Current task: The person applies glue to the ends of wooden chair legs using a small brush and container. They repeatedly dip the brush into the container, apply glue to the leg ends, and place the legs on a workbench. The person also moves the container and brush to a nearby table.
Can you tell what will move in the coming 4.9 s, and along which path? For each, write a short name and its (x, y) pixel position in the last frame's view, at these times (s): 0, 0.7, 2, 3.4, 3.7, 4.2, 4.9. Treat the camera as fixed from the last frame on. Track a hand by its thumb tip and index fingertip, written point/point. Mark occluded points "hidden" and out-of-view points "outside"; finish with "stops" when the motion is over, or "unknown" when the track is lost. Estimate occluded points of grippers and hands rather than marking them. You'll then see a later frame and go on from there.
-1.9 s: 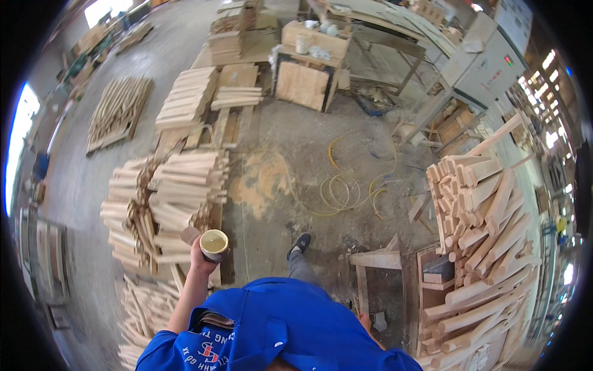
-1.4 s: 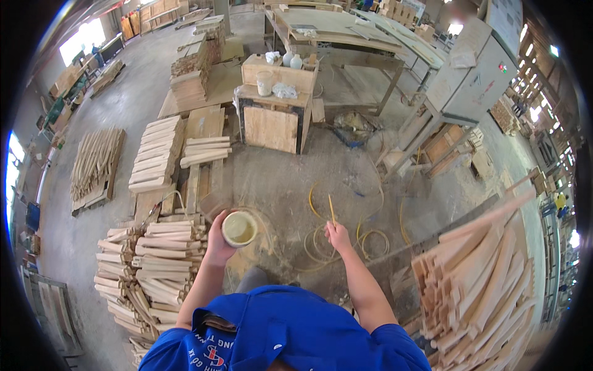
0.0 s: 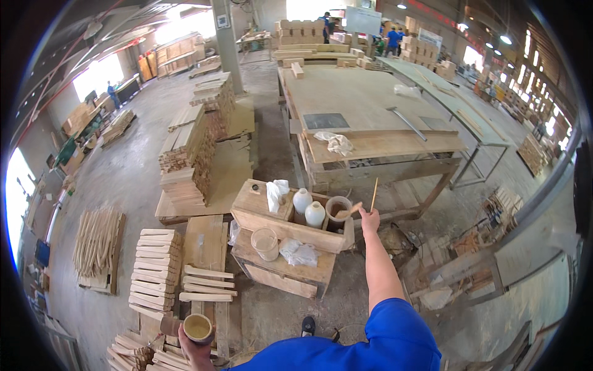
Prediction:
round plastic glue cup: (197, 329) (207, 316) (181, 298) (169, 344) (162, 340) (158, 337) (156, 331)
brown sandpaper piece: (170, 326) (180, 313) (149, 279) (140, 330) (136, 314) (131, 308) (125, 307)
thin yellow applicator stick: (374, 196) (374, 222) hidden (198, 329) (173, 331) (174, 328) (143, 328)
flat wooden stirring paddle: (349, 211) (356, 225) (297, 258) (186, 343) (172, 341) (173, 337) (154, 337)
left hand: (178, 325)/(188, 319) (189, 310)/(200, 304) (157, 284)/(169, 283) (146, 334)/(157, 331) (142, 319)/(154, 323) (134, 317)/(145, 319) (127, 312)/(142, 311)
right hand: (358, 208)/(365, 212) (367, 238)/(370, 237) (296, 268)/(295, 259) (211, 354)/(209, 348) (191, 340)/(194, 334) (188, 337)/(195, 333) (166, 338)/(174, 334)

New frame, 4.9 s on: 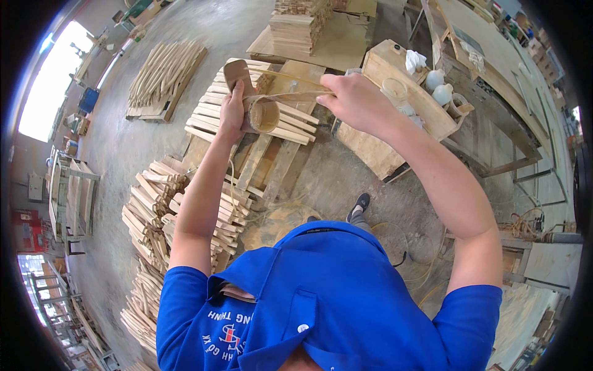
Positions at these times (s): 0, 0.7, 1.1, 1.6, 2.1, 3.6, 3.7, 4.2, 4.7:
round plastic glue cup: (262, 114) (251, 115) (237, 78) (232, 81) (224, 73) stops
brown sandpaper piece: (238, 76) (250, 73) (212, 37) (209, 37) (200, 30) (191, 29) stops
thin yellow applicator stick: (292, 78) (256, 142) (239, 104) (235, 111) (233, 102) (241, 121) (237, 115) (239, 106) (242, 99)
flat wooden stirring paddle: (295, 96) (262, 113) (261, 72) (254, 79) (252, 67) (255, 90) (256, 85) (262, 74) (262, 68)
left hand: (240, 80)/(255, 88) (248, 75)/(263, 88) (212, 42)/(238, 48) (205, 42)/(234, 48) (196, 38)/(224, 42) (184, 38)/(216, 39) stops
right hand: (320, 97)/(335, 95) (300, 100)/(296, 101) (306, 83)/(298, 79) (297, 90)/(294, 90) (296, 92)/(293, 87) (303, 106)/(295, 97) (303, 101)/(295, 92) (308, 98)/(298, 85) (310, 101)/(299, 86)

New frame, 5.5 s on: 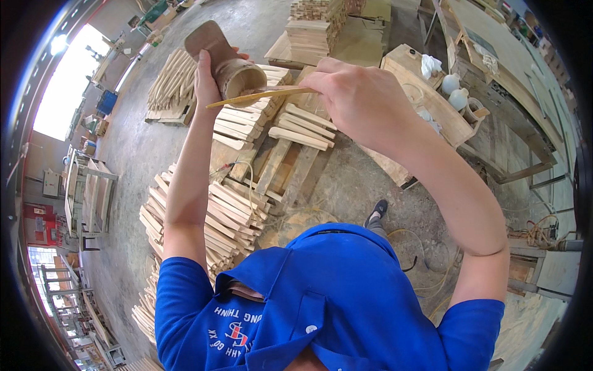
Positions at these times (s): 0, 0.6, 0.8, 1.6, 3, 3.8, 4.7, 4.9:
round plastic glue cup: (242, 83) (239, 64) (239, 62) (243, 68) (242, 67) (263, 71) (255, 55) (258, 55)
brown sandpaper piece: (208, 43) (197, 28) (195, 25) (208, 21) (205, 25) (238, 29) (219, 15) (224, 13)
thin yellow applicator stick: (259, 95) (257, 95) (261, 109) (262, 68) (272, 91) (271, 73) (269, 104) (272, 107)
flat wooden stirring paddle: (281, 90) (284, 63) (285, 78) (292, 80) (292, 67) (293, 70) (300, 68) (303, 75)
left hand: (203, 48)/(237, 48) (187, 38)/(232, 29) (185, 35)/(232, 25) (191, 32)/(249, 28) (198, 33)/(238, 31) (226, 34)/(257, 40) (209, 20)/(251, 22) (213, 19)/(253, 22)
right hand: (323, 94)/(318, 90) (332, 95)/(323, 84) (334, 103)/(329, 95) (333, 89)/(316, 79) (343, 101)/(328, 84) (331, 81)/(323, 78) (342, 98)/(339, 90) (342, 100)/(337, 91)

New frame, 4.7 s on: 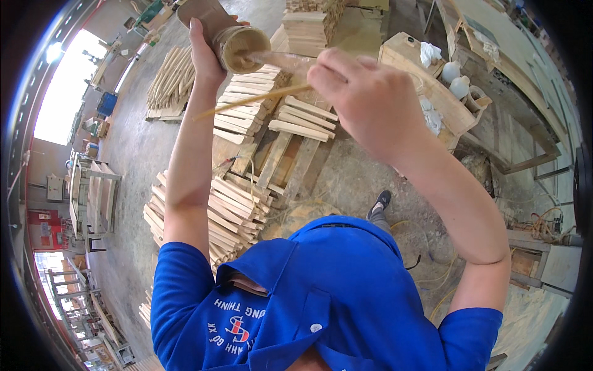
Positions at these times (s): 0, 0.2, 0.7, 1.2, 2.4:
round plastic glue cup: (243, 50) (246, 50) (247, 52) (250, 55) (279, 156)
brown sandpaper piece: (203, 13) (208, 11) (206, 11) (210, 27) (251, 147)
thin yellow applicator stick: (252, 100) (256, 103) (262, 90) (283, 132) (474, 135)
flat wooden stirring paddle: (283, 61) (287, 67) (293, 59) (297, 86) (454, 103)
left hand: (193, 20)/(237, 17) (197, 18)/(239, 17) (198, 21)/(240, 17) (200, 33)/(229, 27) (247, 149)/(255, 144)
right hand: (329, 89)/(325, 81) (330, 91)/(324, 82) (342, 89)/(334, 78) (347, 124)/(330, 104) (470, 126)/(469, 130)

